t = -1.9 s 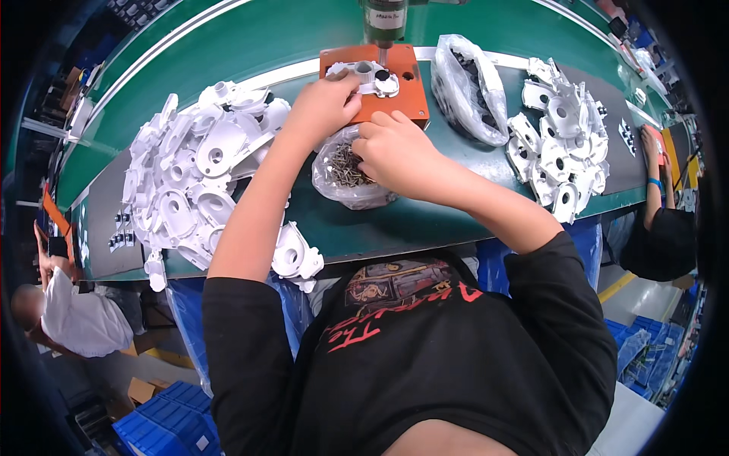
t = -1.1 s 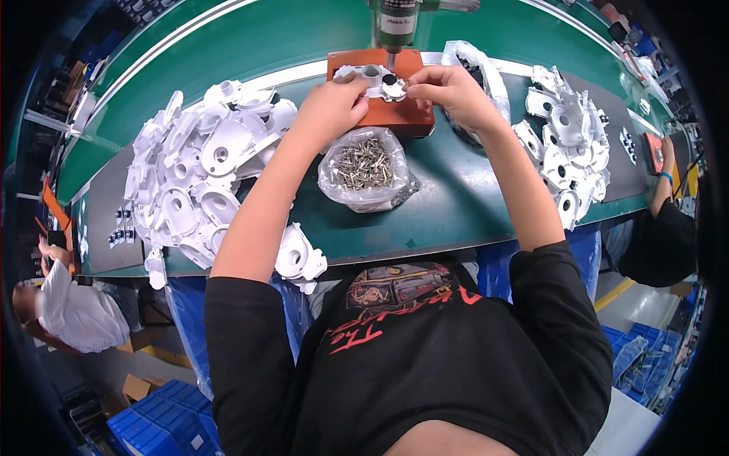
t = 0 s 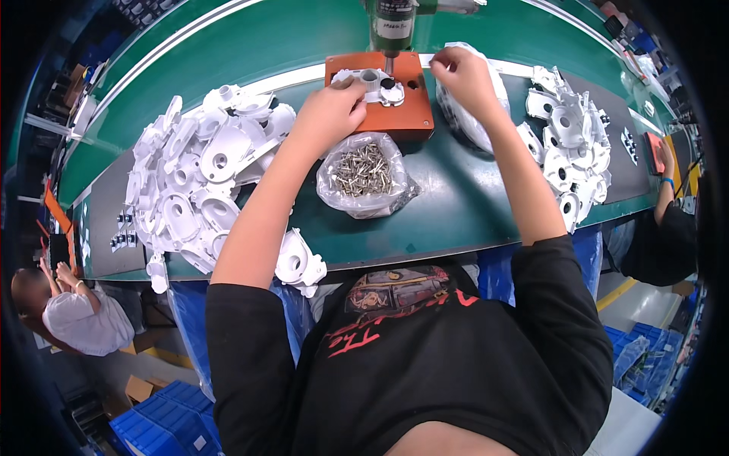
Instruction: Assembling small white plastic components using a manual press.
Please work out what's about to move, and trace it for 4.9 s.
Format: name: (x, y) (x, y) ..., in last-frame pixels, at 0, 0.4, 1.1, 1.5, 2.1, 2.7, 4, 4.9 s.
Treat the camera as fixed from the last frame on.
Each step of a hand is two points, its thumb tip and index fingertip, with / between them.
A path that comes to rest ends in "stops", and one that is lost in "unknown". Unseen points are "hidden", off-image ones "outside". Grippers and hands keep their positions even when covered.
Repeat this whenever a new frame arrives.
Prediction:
metal press lever with red knob: hidden outside outside outside outside outside outside (486, 65)
small metal pin: hidden hidden hidden hidden (430, 68) (391, 71) hidden hidden
right hand: (432, 62)/(435, 58) (430, 40)/(425, 40) (433, 57)/(433, 50) (420, 34)/(427, 34) (430, 68)/(439, 69) (389, 71)/(390, 67) outside (494, 252)/(492, 207)

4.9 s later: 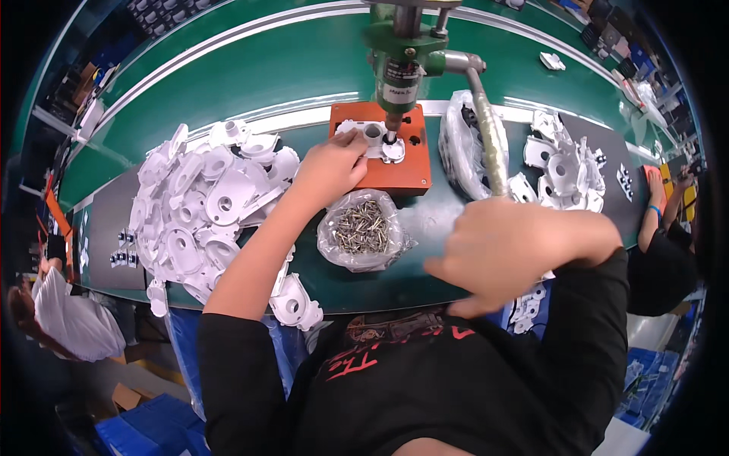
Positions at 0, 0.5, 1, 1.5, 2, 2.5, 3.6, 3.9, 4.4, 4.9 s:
white plastic assembly with black cap: (374, 140) (375, 138) (360, 127) (353, 125) (287, 83) (367, 100) stops
metal press lever with red knob: (487, 131) (483, 28) (463, 40) stops
white oval plastic housing: (295, 304) (295, 304) (295, 304) (295, 304) (295, 304) (296, 301) (346, 293) (351, 279) (371, 268) (417, 263)
white plastic bracket with prongs: hidden hidden hidden (554, 223) (541, 211) (549, 209) (366, 289) (368, 277) (384, 270) hidden
left hand: (361, 159)/(358, 147) (371, 140)/(360, 116) (362, 131)/(360, 91) (354, 129)/(348, 97) (292, 78)/(268, 64) (305, 327)/(281, 292) (353, 300)/(332, 280) (335, 263)/(325, 243) (363, 256)/(354, 238) (404, 294)/(409, 271)
right hand: (478, 315)/(480, 273) outside (518, 97)/(507, 80) (529, 223)/(550, 207) (528, 210)/(552, 199) (527, 210)/(561, 191) (364, 318)/(357, 242) (361, 305)/(367, 237) (373, 298)/(377, 227) (436, 216)/(384, 232)

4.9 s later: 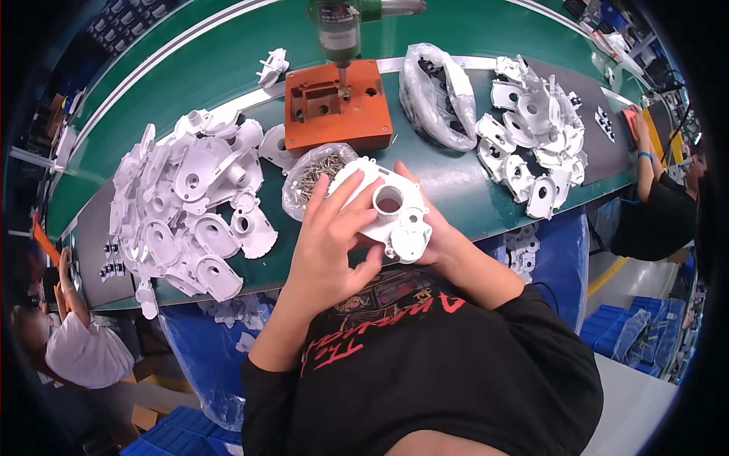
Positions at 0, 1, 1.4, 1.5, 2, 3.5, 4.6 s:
white oval plastic housing: (385, 207) (331, 92) stops
small black cap: hidden hidden hidden (446, 116) (348, 92) stops
left hand: (377, 244)/(373, 212) (334, 110)/(335, 95) (319, 120)/(325, 108) stops
right hand: (402, 160)/(346, 181) (459, 127)/(458, 124) (452, 119)/(451, 120) (448, 110)/(447, 110) (359, 88)/(358, 82) (351, 185)/(353, 175) (359, 183)/(358, 175)

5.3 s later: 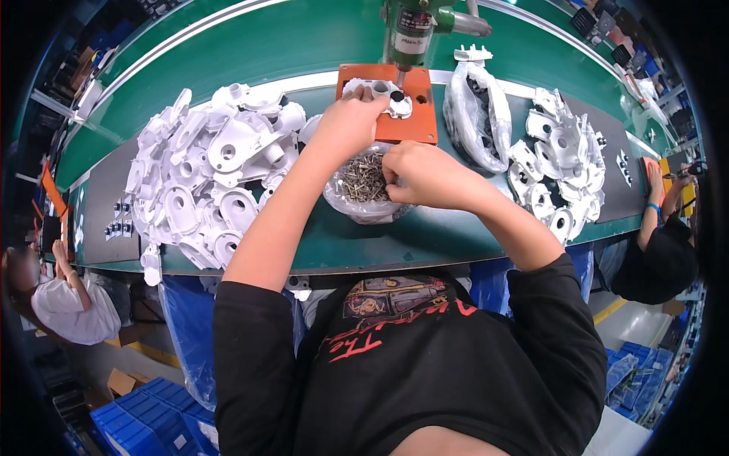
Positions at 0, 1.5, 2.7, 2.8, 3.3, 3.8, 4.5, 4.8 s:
small metal pin: hidden (376, 182) (395, 135) (397, 135) (395, 137) (402, 146) (410, 142) (421, 139)
right hand: (396, 188)/(401, 178) (384, 181)/(387, 177) (401, 126)/(401, 134) (402, 127)/(402, 134) (402, 132)/(404, 139) (412, 147)/(391, 144) (421, 142)/(404, 143) (429, 135)/(417, 138)

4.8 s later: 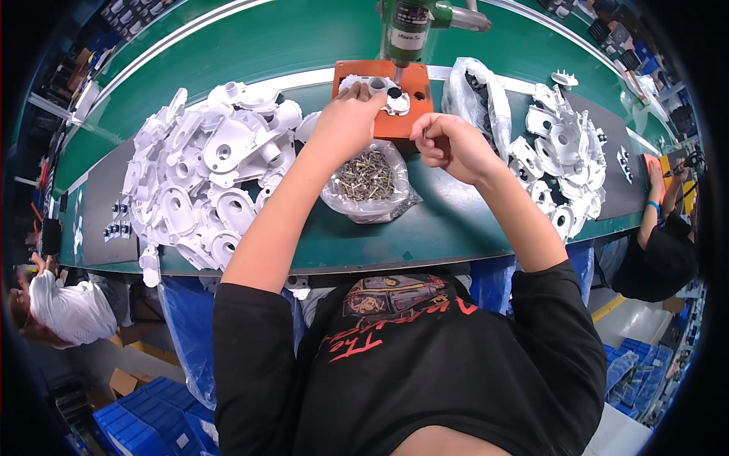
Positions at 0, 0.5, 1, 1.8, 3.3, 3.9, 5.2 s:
small metal pin: (419, 136) (408, 136) (410, 145) (413, 133) (399, 84) (398, 86) (397, 95)
right hand: (428, 132)/(415, 135) (418, 133)/(403, 136) (415, 141)/(398, 153) (418, 133)/(419, 134) (400, 82)/(401, 81) (400, 88)/(402, 85) (406, 97)/(397, 88)

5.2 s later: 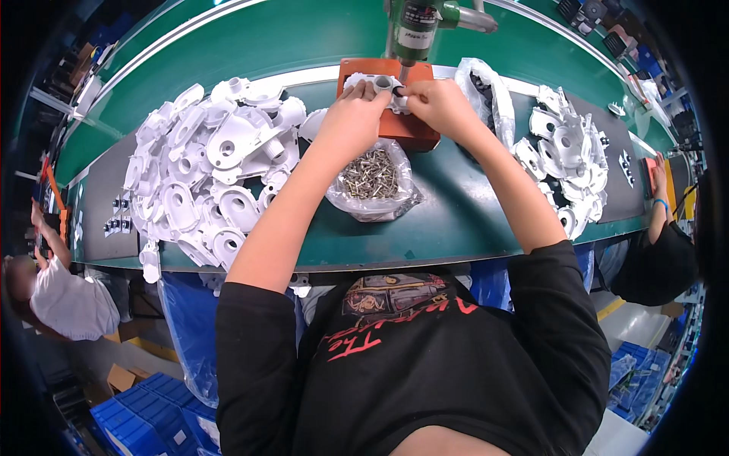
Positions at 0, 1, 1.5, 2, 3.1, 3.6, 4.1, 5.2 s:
metal press lever with red knob: (480, 6) (480, 6) (480, 6) (480, 6) (480, 6) outside outside outside
left hand: (371, 110)/(378, 96) (371, 110)/(378, 94) (369, 110)/(378, 95) (370, 109)/(378, 94) (371, 110)/(379, 96) (373, 109)/(379, 95) (368, 110)/(377, 95) (373, 95)/(375, 67)
right hand: (411, 96)/(403, 87) (415, 100)/(402, 87) (405, 97)/(401, 91) (419, 106)/(404, 93) (450, 61)/(436, 63) outside unknown

